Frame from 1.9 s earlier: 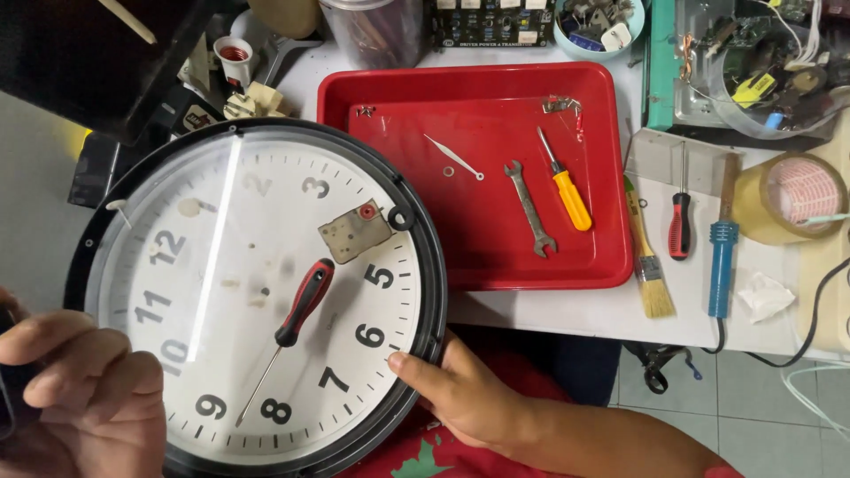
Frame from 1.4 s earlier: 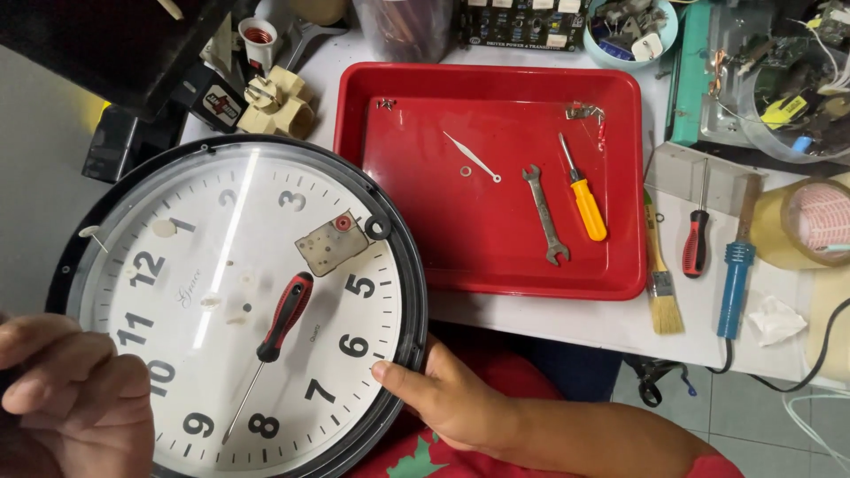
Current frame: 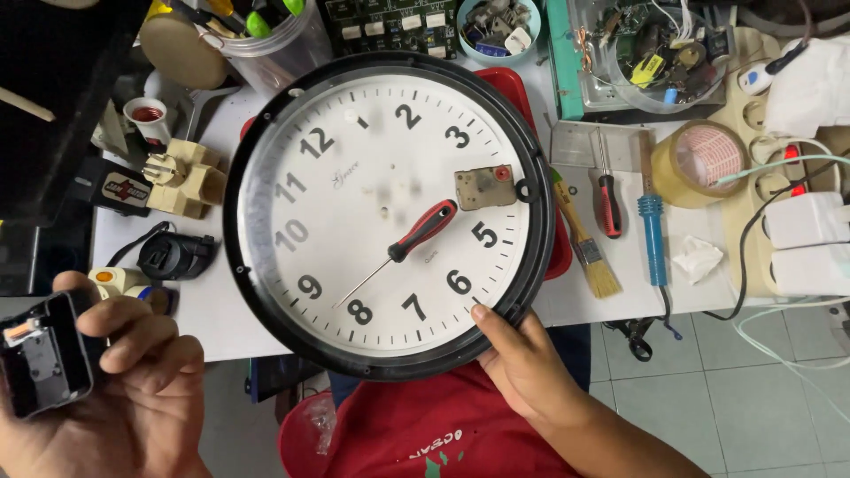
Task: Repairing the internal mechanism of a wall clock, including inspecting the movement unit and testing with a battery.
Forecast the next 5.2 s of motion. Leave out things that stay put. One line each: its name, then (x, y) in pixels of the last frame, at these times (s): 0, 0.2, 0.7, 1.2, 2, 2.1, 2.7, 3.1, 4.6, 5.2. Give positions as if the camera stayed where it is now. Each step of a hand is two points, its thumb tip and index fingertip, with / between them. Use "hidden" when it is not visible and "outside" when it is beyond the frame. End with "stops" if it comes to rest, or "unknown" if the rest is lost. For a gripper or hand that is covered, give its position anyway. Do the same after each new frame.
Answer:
round wall clock with black rim: (389, 216) (413, 207) (433, 195) (425, 191) (411, 185) (409, 186) (397, 190) stops
black clock movement unit: (48, 353) (60, 342) (122, 278) (234, 246) (222, 254) (222, 254) (215, 269) (205, 270) (173, 285) (194, 298)
left hand: outside/(67, 279) outside/(80, 274) (61, 276)/(136, 223) (183, 239)/(249, 204) (169, 258)/(228, 210) (170, 259)/(230, 212) (162, 271)/(224, 224) (158, 276)/(212, 227) (131, 290)/(178, 245) (137, 304)/(199, 254)
right hand: (477, 312)/(476, 271) (491, 302)/(492, 273) (497, 288)/(502, 255) (489, 275)/(489, 246) (503, 298)/(498, 316) (501, 302)/(500, 319) (470, 326)/(454, 333) (483, 370)/(470, 375) (460, 367)/(452, 366) (463, 384)/(453, 372)

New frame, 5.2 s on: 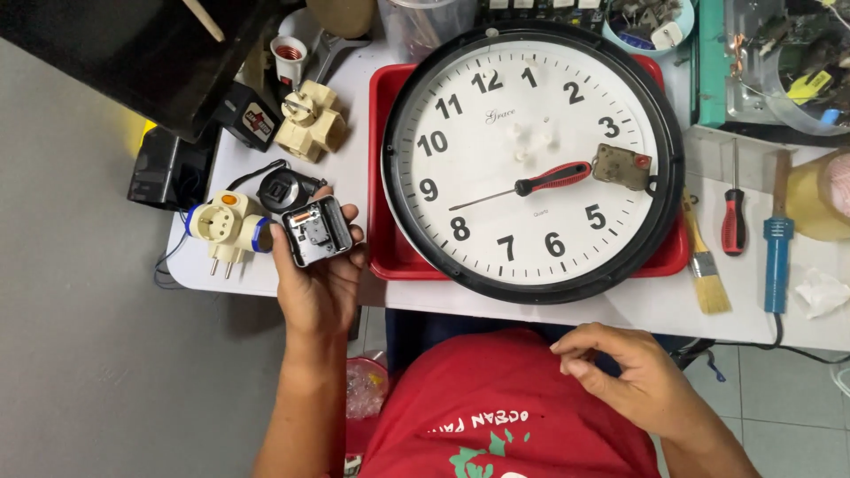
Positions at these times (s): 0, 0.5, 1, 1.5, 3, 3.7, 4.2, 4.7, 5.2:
round wall clock with black rim: (533, 162) (533, 162) (533, 162) (533, 162) (487, 187) (477, 194) (513, 180) (524, 179) (530, 161)
black clock movement unit: (317, 231) (382, 270) (499, 308) (554, 281) (771, 279) (738, 245) (666, 153) (631, 123) (582, 166)
left hand: (272, 225)/(326, 190) (335, 253)/(403, 226) (463, 280)/(528, 309) (437, 278)/(530, 286) (370, 190)/(372, 157) (364, 196)/(355, 156) (377, 187)/(379, 143) (377, 172)/(375, 136) (484, 160)/(521, 139)
right hand: (570, 365)/(557, 352) (461, 363)/(466, 297) (494, 348)/(494, 253) (546, 327)/(566, 221) (748, 317)/(831, 240) (716, 282)/(791, 199) (653, 197)/(702, 88) (620, 169)/(664, 56) (571, 218)/(610, 91)

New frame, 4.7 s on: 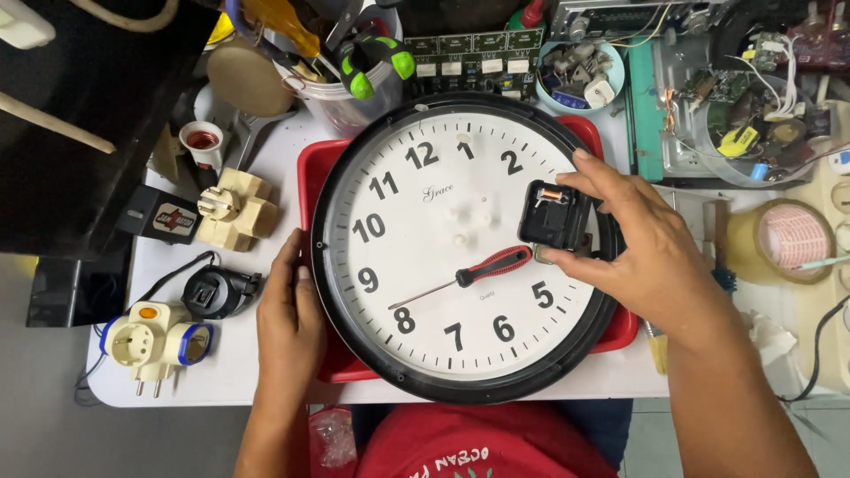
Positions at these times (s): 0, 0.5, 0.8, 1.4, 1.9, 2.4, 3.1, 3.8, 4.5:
black clock movement unit: (554, 216) (501, 284) (457, 341) (442, 307) (416, 276) (425, 271) (422, 230) (396, 217) (396, 216)
AA battery: (635, 259) (635, 259) (635, 259) (635, 259) (635, 259) (631, 252) (527, 168) (460, 158) (412, 149)
left hand: (301, 274)/(298, 232) (400, 284)/(442, 245) (409, 287)/(477, 274) (397, 277)/(472, 261) (372, 249)/(439, 230) (374, 243)/(451, 223) (375, 194)/(454, 181) (344, 176)/(428, 173) (344, 178)/(425, 172)
right hand: (549, 258)/(577, 153) (500, 328)/(518, 217) (460, 383)/(459, 296) (601, 318)/(631, 216) (643, 282)/(647, 227) (632, 273)/(615, 244) (576, 224)/(554, 168) (510, 195)/(500, 180) (483, 187)/(478, 161)

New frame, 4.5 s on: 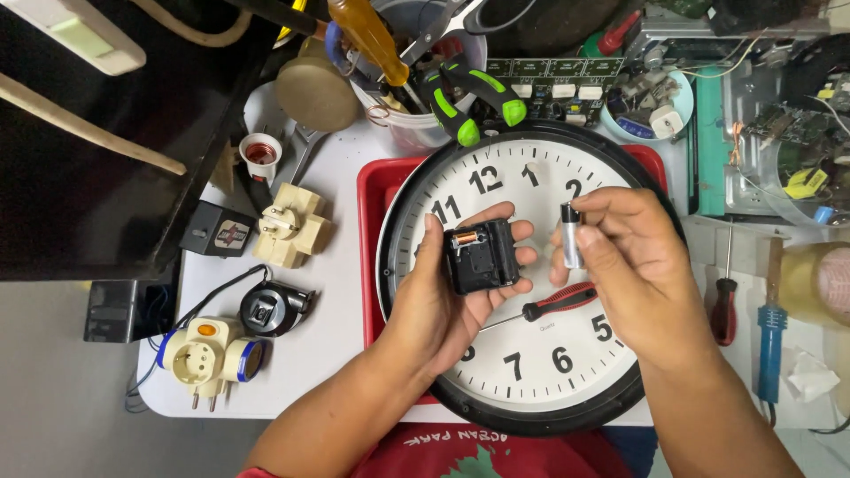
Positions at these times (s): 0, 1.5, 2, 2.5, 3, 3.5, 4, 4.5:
AA battery: (572, 236) (503, 250) (500, 249) (498, 249) (501, 252) (495, 246) stops
right hand: (582, 238)/(577, 210) (512, 282)/(515, 261) (508, 279)/(505, 256) (512, 281)/(506, 250) (533, 265)/(525, 231) (510, 270)/(499, 232) stops

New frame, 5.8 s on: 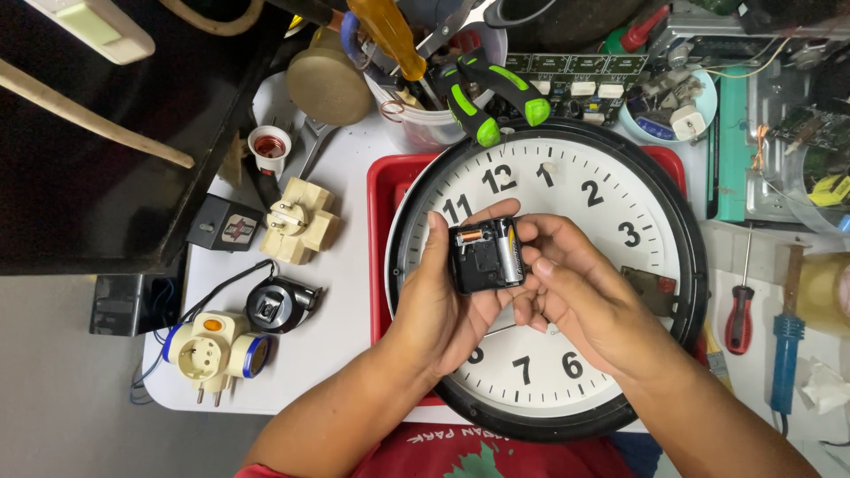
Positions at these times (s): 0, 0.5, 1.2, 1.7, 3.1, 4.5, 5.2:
black clock movement unit: (486, 255) (486, 257) (450, 239) (463, 240) stops
AA battery: (509, 252) (510, 254) (472, 234) (485, 235) stops
left hand: (435, 213)/(516, 208) (440, 212)/(519, 214) (399, 199)/(474, 195) (417, 199)/(489, 195) (420, 203)/(499, 205) stops
right hand: (537, 261)/(513, 240) (550, 262)/(520, 233) (607, 245)/(601, 235) (574, 243)/(569, 240) (574, 248)/(569, 242) (576, 248)/(573, 247) (579, 236)/(572, 215)

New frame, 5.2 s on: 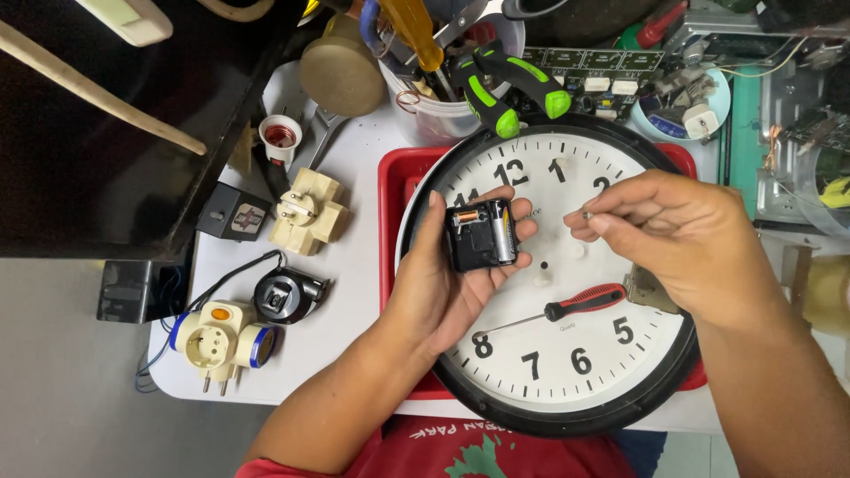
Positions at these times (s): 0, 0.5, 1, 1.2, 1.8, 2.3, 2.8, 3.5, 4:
tiny magnetic rotor gear: (587, 215) (574, 215) (541, 218) (512, 218) (484, 223) stops
right hand: (594, 230)/(588, 209) (581, 226)/(575, 213) (554, 222)/(551, 218) (518, 221)/(514, 218) (496, 220)/(489, 221) (494, 221)/(486, 216) (492, 221)/(487, 218) (507, 228)/(490, 218) (521, 216)/(490, 202)

